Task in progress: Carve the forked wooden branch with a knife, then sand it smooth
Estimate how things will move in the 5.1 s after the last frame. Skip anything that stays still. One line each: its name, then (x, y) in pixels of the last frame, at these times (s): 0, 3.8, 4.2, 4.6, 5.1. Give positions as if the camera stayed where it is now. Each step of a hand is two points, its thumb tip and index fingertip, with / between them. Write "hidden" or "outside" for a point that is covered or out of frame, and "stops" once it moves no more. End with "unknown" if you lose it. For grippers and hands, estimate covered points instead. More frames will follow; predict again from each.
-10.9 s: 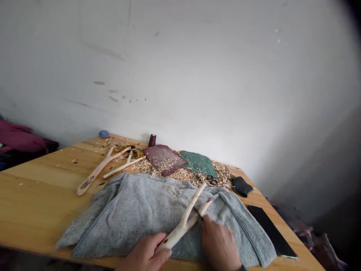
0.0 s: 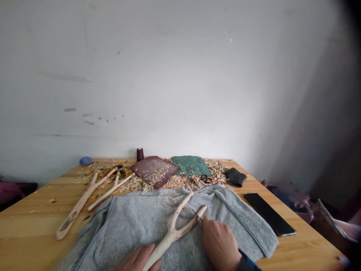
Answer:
utility knife with blue and black handle: (199, 218) (188, 192) (189, 192) (180, 211) (182, 205)
right hand: (214, 226)/(207, 227) (189, 195)/(190, 200) (191, 194)/(192, 196) (183, 209)/(185, 211) (186, 205)/(186, 207)

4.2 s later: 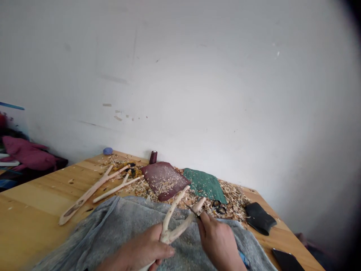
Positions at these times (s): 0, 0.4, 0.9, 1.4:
utility knife with blue and black handle: (198, 216) (183, 236) (186, 229) (184, 231)
right hand: (201, 220)/(201, 223) (187, 235)/(189, 239) (192, 232)/(191, 235) (190, 235)/(190, 238)

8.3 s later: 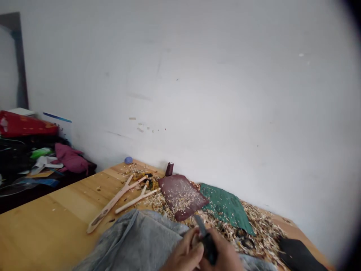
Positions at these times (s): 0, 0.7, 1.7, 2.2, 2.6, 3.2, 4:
utility knife with blue and black handle: (207, 241) (210, 261) (209, 266) (219, 255) (211, 261) (215, 263) (220, 256)
small tan piece of sandpaper: (195, 240) (186, 229) (190, 233) (189, 230) (188, 230) (186, 235) (186, 229)
right hand: (205, 246)/(203, 234) outside/(209, 265) (217, 270)/(211, 268) (223, 268)/(218, 268) outside/(212, 269) outside (226, 267)/(220, 267)

